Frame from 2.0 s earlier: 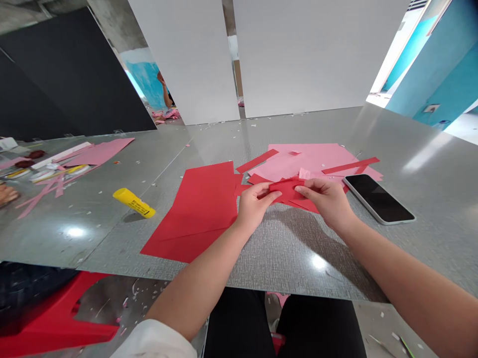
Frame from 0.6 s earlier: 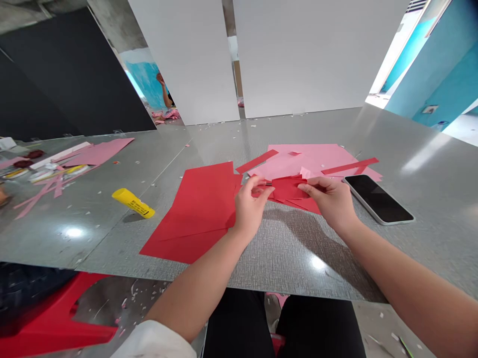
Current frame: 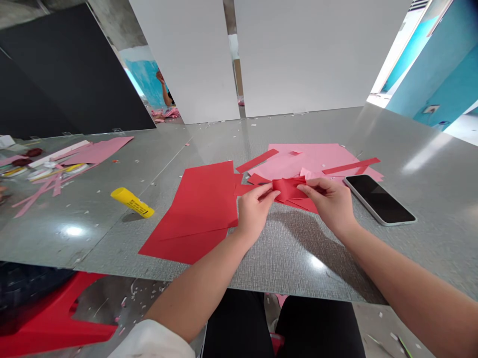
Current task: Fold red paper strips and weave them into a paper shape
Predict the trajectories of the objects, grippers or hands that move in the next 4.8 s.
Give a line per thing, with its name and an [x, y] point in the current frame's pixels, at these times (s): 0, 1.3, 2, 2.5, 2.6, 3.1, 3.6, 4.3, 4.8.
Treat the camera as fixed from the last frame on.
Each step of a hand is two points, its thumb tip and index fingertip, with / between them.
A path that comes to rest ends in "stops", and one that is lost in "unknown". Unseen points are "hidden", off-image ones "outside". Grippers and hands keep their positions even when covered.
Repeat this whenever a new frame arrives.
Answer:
left hand: [279, 191]/[276, 184] [277, 188]/[277, 183] [281, 191]/[281, 186] [279, 189]/[281, 186] [279, 189]/[281, 186] [281, 190]/[283, 189] [286, 197]/[286, 189] [281, 193]/[282, 198] [283, 193]/[284, 190]

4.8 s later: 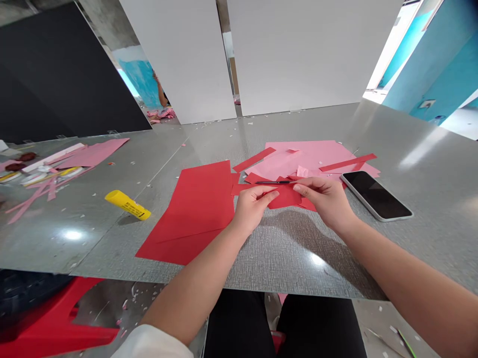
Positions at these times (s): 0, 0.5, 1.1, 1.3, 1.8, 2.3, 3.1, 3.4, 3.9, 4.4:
small folded red paper piece: [285, 195] [278, 190] [277, 205] [279, 206] [279, 208] [282, 201] [281, 189] [283, 188] [290, 190] [281, 188]
left hand: [279, 191]/[280, 189] [272, 186]/[272, 184] [280, 192]/[282, 193] [280, 191]/[280, 191] [280, 192]/[282, 194] [270, 186]/[269, 188] [276, 189]/[270, 186] [273, 189]/[269, 187] [277, 190]/[272, 189] [273, 186]/[270, 185]
right hand: [294, 187]/[291, 188] [290, 192]/[289, 191] [284, 196]/[283, 198] [289, 192]/[287, 198] [285, 195]/[283, 198] [295, 188]/[295, 192] [293, 189]/[290, 189] [297, 187]/[296, 188] [308, 179]/[304, 192] [292, 189]/[294, 194]

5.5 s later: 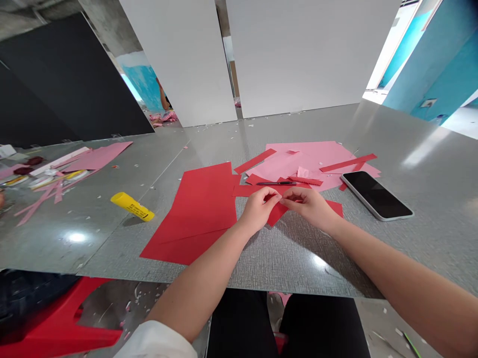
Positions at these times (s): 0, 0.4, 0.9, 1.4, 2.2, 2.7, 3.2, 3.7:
small folded red paper piece: [276, 212] [266, 201] [277, 205] [283, 191] [282, 194] [286, 194] [282, 195] [281, 194]
left hand: [280, 196]/[281, 199] [265, 186]/[266, 190] [275, 190]/[275, 194] [274, 189]/[273, 187] [278, 188]/[282, 188] [280, 193]/[284, 192] [278, 192]/[282, 193] [274, 192]/[281, 188]
right hand: [282, 200]/[282, 203] [288, 194]/[290, 197] [288, 193]/[289, 197] [291, 190]/[285, 186] [291, 190]/[281, 177] [354, 193]/[372, 179] [362, 190]/[377, 175] [396, 201]/[397, 201]

